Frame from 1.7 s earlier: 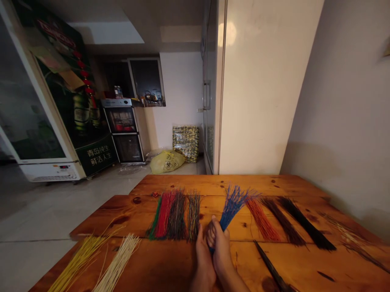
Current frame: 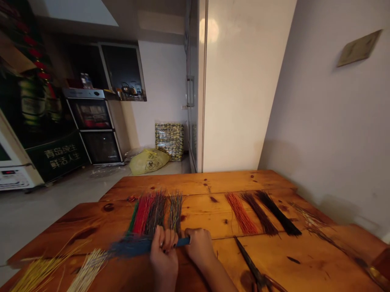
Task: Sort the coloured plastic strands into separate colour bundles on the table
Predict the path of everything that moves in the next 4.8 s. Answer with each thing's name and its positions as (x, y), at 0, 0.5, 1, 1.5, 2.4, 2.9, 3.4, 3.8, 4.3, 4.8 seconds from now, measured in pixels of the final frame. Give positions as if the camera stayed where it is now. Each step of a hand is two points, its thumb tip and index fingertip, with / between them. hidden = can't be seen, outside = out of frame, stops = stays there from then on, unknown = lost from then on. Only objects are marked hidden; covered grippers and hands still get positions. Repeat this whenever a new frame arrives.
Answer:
blue plastic strand bundle: (152, 247) (158, 243) (157, 244) (140, 249) (163, 240) (160, 241) (198, 232) (215, 232) (217, 230) (217, 229)
left hand: (163, 226)/(164, 247) (168, 223)/(168, 242) (175, 224)/(177, 244) (151, 227)/(155, 249) (178, 225)/(176, 245) (179, 226)/(176, 247) (206, 239)/(198, 245) (207, 246)/(207, 250) (200, 240)/(198, 246) (217, 246)/(215, 246)
right hand: (185, 234)/(186, 242) (187, 229)/(190, 239) (189, 241)/(185, 243) (186, 227)/(189, 238) unknown

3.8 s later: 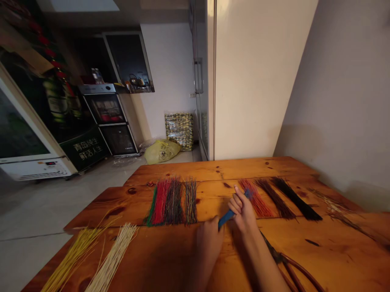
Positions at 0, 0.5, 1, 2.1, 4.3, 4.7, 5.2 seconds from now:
blue plastic strand bundle: (230, 213) (231, 211) (231, 211) (213, 218) (184, 236) (193, 235) (202, 232)
left hand: (222, 225)/(223, 228) (215, 220)/(214, 225) (232, 226)/(230, 226) (210, 208)/(212, 223) (187, 212)/(195, 223) (199, 212)/(206, 220) (210, 214)/(211, 228)
right hand: (235, 190)/(236, 192) (250, 190)/(254, 199) (247, 191)/(251, 204) (238, 193)/(241, 204) (202, 211)/(203, 193) (205, 206)/(193, 201) (226, 192)/(222, 186)

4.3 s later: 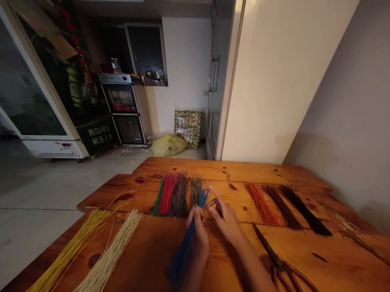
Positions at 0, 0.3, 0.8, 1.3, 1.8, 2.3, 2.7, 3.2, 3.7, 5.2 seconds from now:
blue plastic strand bundle: (191, 230) (199, 230) (208, 228) (206, 227) (218, 232) (217, 233) (212, 229) (200, 219) (204, 221) (209, 221)
left hand: (196, 207)/(202, 219) (207, 209)/(213, 217) (218, 212)/(217, 226) unknown
right hand: (210, 209)/(212, 191) (214, 203)/(202, 197) (235, 193)/(231, 186) (225, 196)/(221, 192) (238, 196)/(240, 201) (243, 194)/(239, 199) (239, 195)/(237, 198) (230, 195)/(229, 192) (237, 201)/(238, 202) (245, 198)/(247, 207)

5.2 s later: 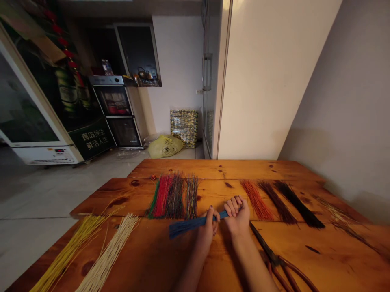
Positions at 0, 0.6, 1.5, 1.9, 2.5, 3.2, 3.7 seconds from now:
blue plastic strand bundle: (204, 221) (192, 218) (203, 235) (216, 237) (226, 253) (239, 272) (226, 276)
left hand: (211, 207)/(217, 221) (199, 202)/(201, 219) unknown
right hand: (239, 196)/(241, 205) (257, 192)/(257, 201) (222, 218)/(212, 218) (238, 218)/(237, 232) (240, 231)/(239, 258) (266, 241)/(263, 267) (289, 248)/(293, 280)

